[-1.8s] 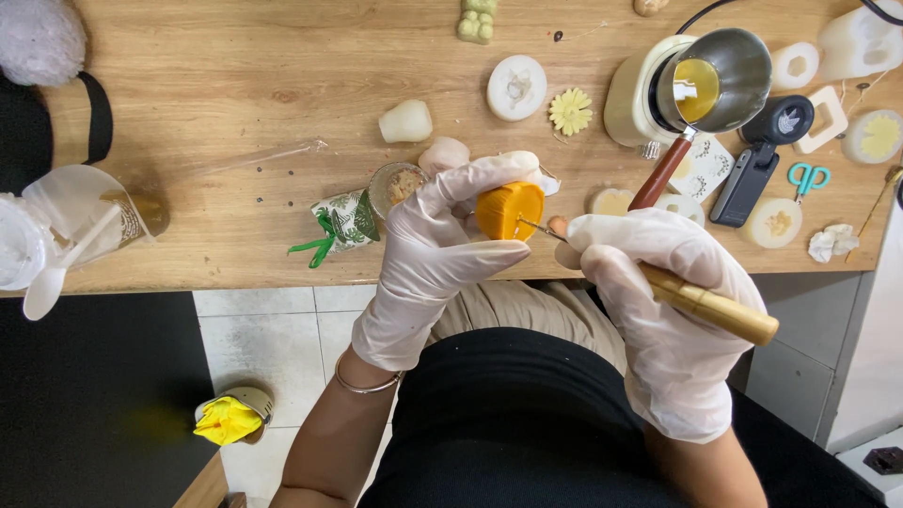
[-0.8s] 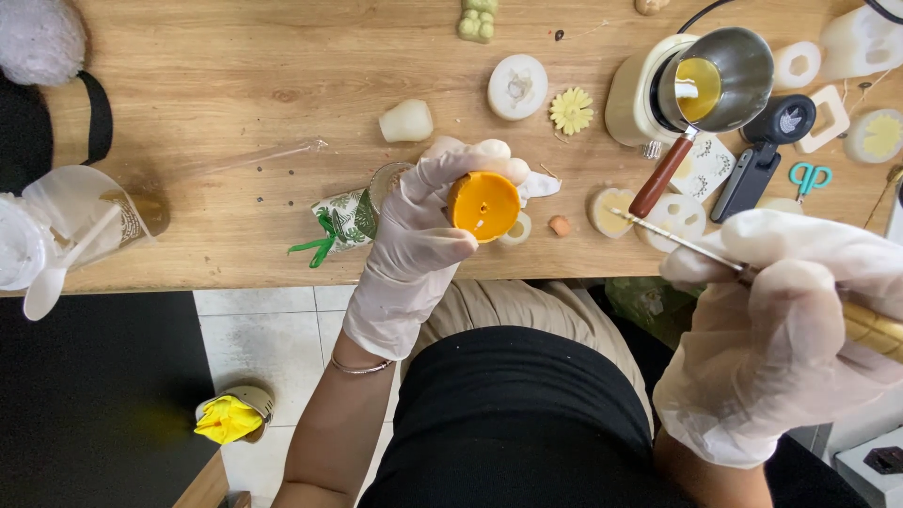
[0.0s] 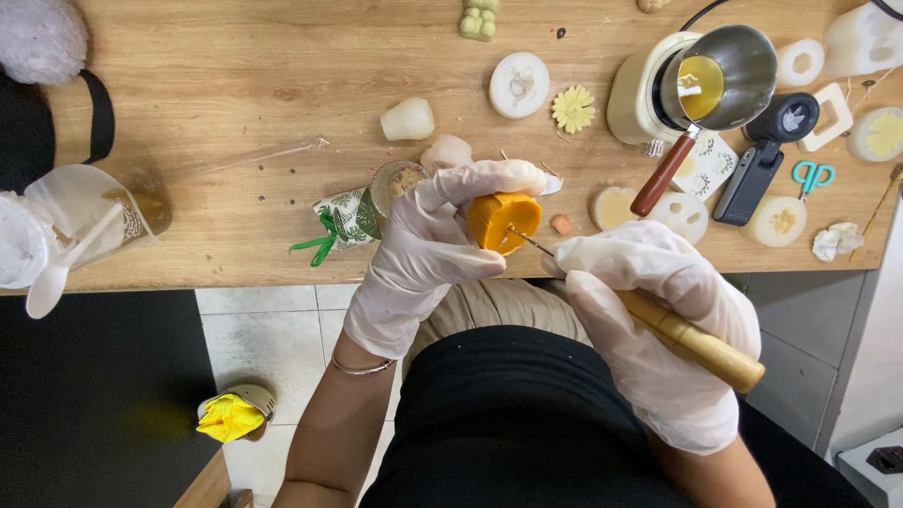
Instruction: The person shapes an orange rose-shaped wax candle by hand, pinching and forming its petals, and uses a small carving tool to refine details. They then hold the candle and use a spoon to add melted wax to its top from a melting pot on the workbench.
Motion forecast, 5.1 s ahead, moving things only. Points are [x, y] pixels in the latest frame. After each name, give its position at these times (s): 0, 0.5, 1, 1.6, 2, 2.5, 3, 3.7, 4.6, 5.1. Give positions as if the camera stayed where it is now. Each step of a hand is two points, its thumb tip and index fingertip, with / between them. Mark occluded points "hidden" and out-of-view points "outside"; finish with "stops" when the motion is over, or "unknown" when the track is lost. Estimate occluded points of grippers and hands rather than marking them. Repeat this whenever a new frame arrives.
orange rose-shaped candle: [504, 223] [515, 228] [474, 208] [443, 185] [457, 182] [470, 187] [511, 209] [518, 215] [523, 222] [523, 229]
wooden-handled awl: [652, 313] [644, 293] [604, 237] [601, 147] [585, 180] stops
short candle wick piece: [505, 155] [505, 155] [505, 155] [505, 155] [522, 169] [543, 185] [534, 219] [541, 224] [542, 231] hidden
left hand: [509, 274]/[510, 189] [526, 273]/[528, 187] [451, 246]/[475, 159] [442, 202]/[448, 153] [445, 191]/[456, 145] [458, 206]/[472, 148] [513, 248]/[515, 168] [533, 263]/[530, 179] [535, 276]/[537, 180] [538, 285]/[543, 191]
right hand: [571, 273]/[577, 265] [559, 254]/[581, 257] [563, 210]/[572, 191] [568, 189]/[569, 172] [556, 159]/[563, 155] [582, 192]/[563, 146] [551, 237]/[593, 206] [545, 237]/[577, 216] [544, 244]/[566, 227] [544, 258]/[565, 237]

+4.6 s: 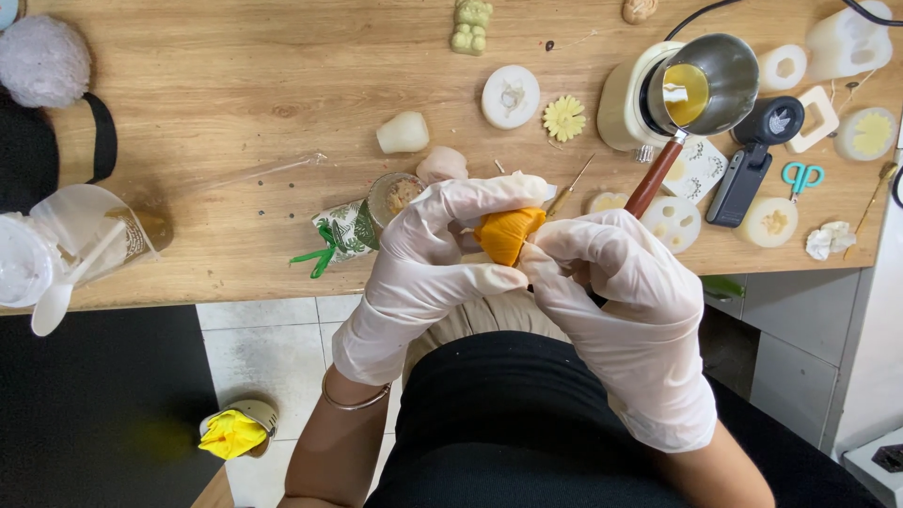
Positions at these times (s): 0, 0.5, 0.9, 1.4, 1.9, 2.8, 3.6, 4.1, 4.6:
orange rose-shaped candle: [509, 234] [509, 241] [511, 245] [511, 249] [513, 251] [490, 220] [514, 238] [516, 235] [523, 238]
short candle wick piece: [526, 243] hidden hidden hidden [538, 258] [634, 230] [620, 237] [534, 252] [533, 250]
left hand: [522, 286]/[522, 193] [526, 295]/[528, 204] [524, 300]/[529, 210] [525, 304]/[529, 214] [526, 306]/[527, 214] [461, 246]/[507, 167] [538, 257]/[533, 194] [528, 251]/[534, 189] [519, 246]/[538, 193]
right hand: [530, 255]/[550, 238] [531, 269]/[549, 248] [532, 275]/[550, 250] [528, 272]/[550, 251] [535, 271]/[562, 261] [631, 241]/[655, 226] [665, 232]/[669, 219] [539, 268]/[565, 256] [538, 254]/[559, 252]

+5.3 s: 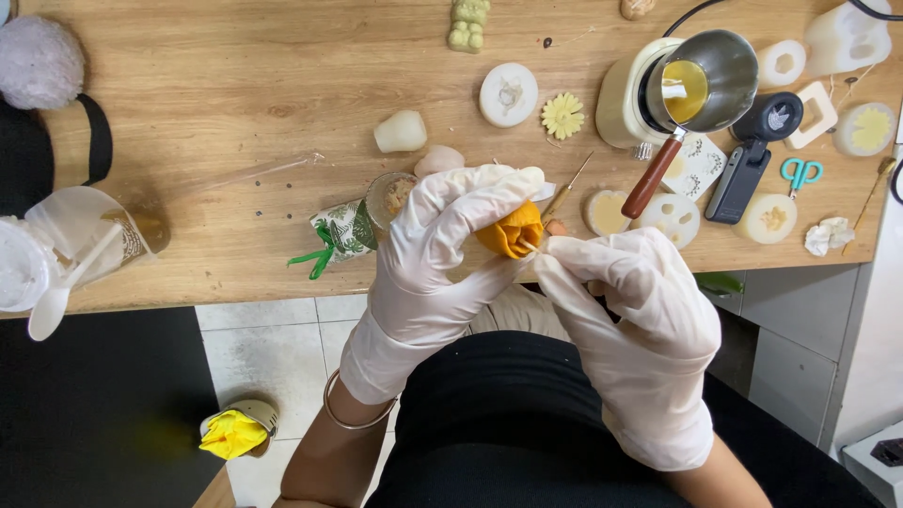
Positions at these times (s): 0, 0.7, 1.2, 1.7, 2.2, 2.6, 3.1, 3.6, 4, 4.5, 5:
orange rose-shaped candle: [514, 231] [486, 241] [493, 280] [557, 286] [640, 254] [786, 230] [820, 222] [744, 216] [651, 226] [651, 232] [691, 239]
short candle wick piece: [529, 246] [550, 261] [566, 268] [578, 273] [717, 239] [881, 232] [899, 224] outside hidden hidden hidden
steel melting pot with wooden handle: [703, 82] [703, 82] [703, 82] [703, 82] [703, 82] [703, 82] [703, 82] [703, 82] [703, 82] [703, 82] [718, 104]
left hand: [530, 247]/[520, 192] [538, 276]/[542, 250] [530, 282]/[534, 275] [586, 283]/[580, 274] [672, 277]/[649, 210] [791, 246]/[835, 182] [816, 232]/[877, 168] [757, 229]/[775, 167] [675, 244]/[669, 183] [677, 249]/[669, 189] [710, 264]/[710, 210]
right hand: [532, 268]/[564, 259] [565, 260]/[570, 266] [542, 276]/[548, 260] [592, 275]/[593, 275] [731, 238]/[714, 231] [876, 233]/[880, 221] [873, 227]/outside outside [685, 209]/[678, 205] [628, 181]/[616, 178] [619, 183]/[618, 176]

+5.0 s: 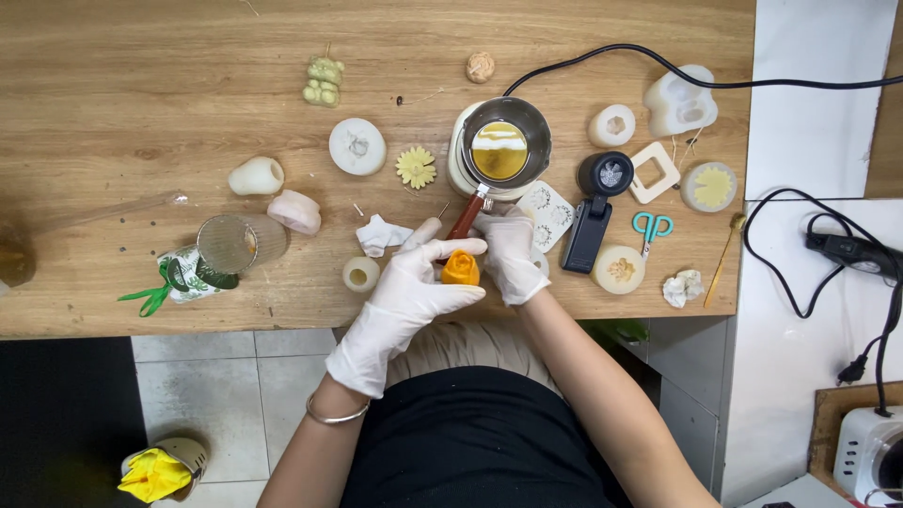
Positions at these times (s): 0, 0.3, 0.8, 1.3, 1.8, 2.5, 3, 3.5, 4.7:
orange rose-shaped candle: [460, 270] [475, 257] [467, 270] [411, 199] [395, 148] [409, 235] [399, 266] [414, 265] [395, 262]
short candle wick piece: hidden hidden hidden hidden hidden [458, 241] hidden hidden [457, 286]
steel melting pot with wooden handle: [505, 143] [503, 141] [493, 150] [409, 72] [381, 49] [351, 57] stops
left hand: [477, 293]/[480, 242] [487, 279]/[498, 253] [481, 289]/[493, 264] [427, 217]/[437, 190] [407, 158]/[414, 137] [441, 254]/[416, 187] [430, 281]/[391, 216] [439, 273]/[410, 215] [426, 271]/[393, 211]
right hand: [474, 213]/[476, 207] [509, 236]/[509, 223] [547, 248]/[548, 237] [551, 252]/[549, 243] [572, 253]/[569, 250] [472, 251]/[476, 231] [441, 266]/[442, 242] [439, 268]/[445, 250] [448, 320]/[435, 250]

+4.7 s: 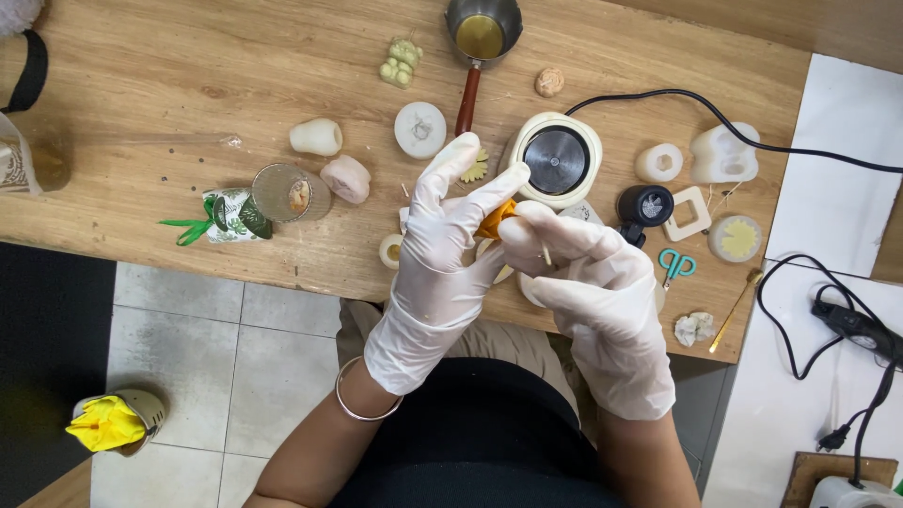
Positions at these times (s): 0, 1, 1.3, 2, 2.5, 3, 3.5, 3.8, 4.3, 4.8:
orange rose-shaped candle: [497, 219] [522, 233] [525, 233] [525, 227] [530, 229] [516, 217] [525, 222] [522, 214] [528, 214] [530, 223]
short candle wick piece: [546, 254] [549, 238] [548, 240] [548, 245] [548, 248] [585, 226] [571, 227] [562, 228] [546, 229] hidden
left hand: [517, 236]/[515, 167] [538, 249]/[544, 183] [546, 247]/[550, 193] [549, 245]/[564, 189] [548, 244]/[560, 183] [532, 233]/[538, 164] [543, 237]/[552, 175] [522, 227]/[558, 174] [539, 229]/[562, 178] [537, 239]/[561, 180]
right hand: [532, 285]/[530, 218] [549, 240]/[577, 233] [545, 240]/[565, 250] [533, 243]/[552, 243] [533, 252]/[565, 232] [594, 235]/[599, 222] [554, 237]/[562, 225] [546, 243]/[554, 220] [544, 240]/[555, 239] [538, 246]/[564, 232]

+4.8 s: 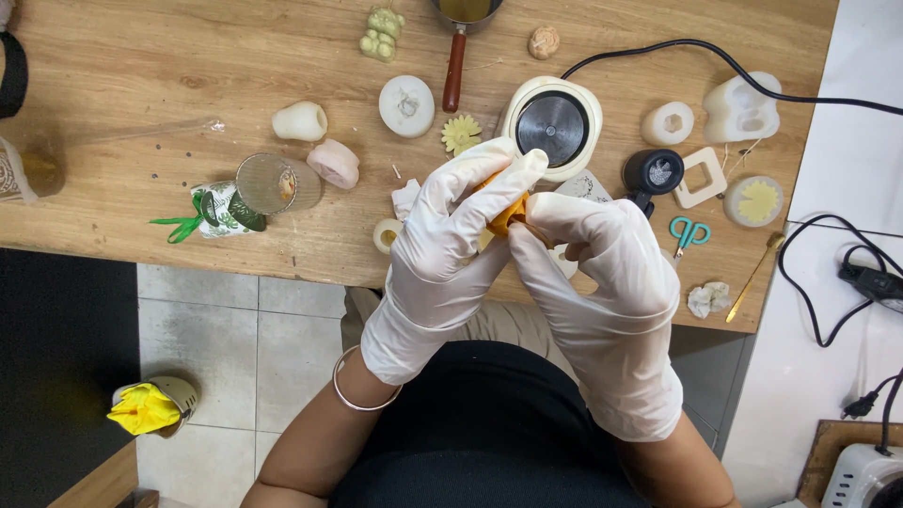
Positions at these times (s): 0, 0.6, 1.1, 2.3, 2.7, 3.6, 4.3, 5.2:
orange rose-shaped candle: [506, 210] [510, 214] [512, 207] [446, 247] [392, 257] [230, 241] [174, 266] [309, 218]
short candle wick piece: hidden hidden hidden [447, 251] hidden hidden hidden [323, 180]
left hand: [518, 225]/[533, 162] [526, 226]/[534, 156] [520, 233]/[543, 159] [471, 267]/[453, 203] [419, 272]/[396, 210] [263, 263]/[230, 208] [213, 281]/[167, 237] [335, 247]/[317, 178]
right hand: [515, 235]/[540, 220] [528, 231]/[545, 229] [528, 235]/[537, 224] [476, 279]/[498, 211] [402, 271]/[396, 230] [398, 146]/[408, 136] [489, 51]/[494, 50] [336, 212]/[370, 167]

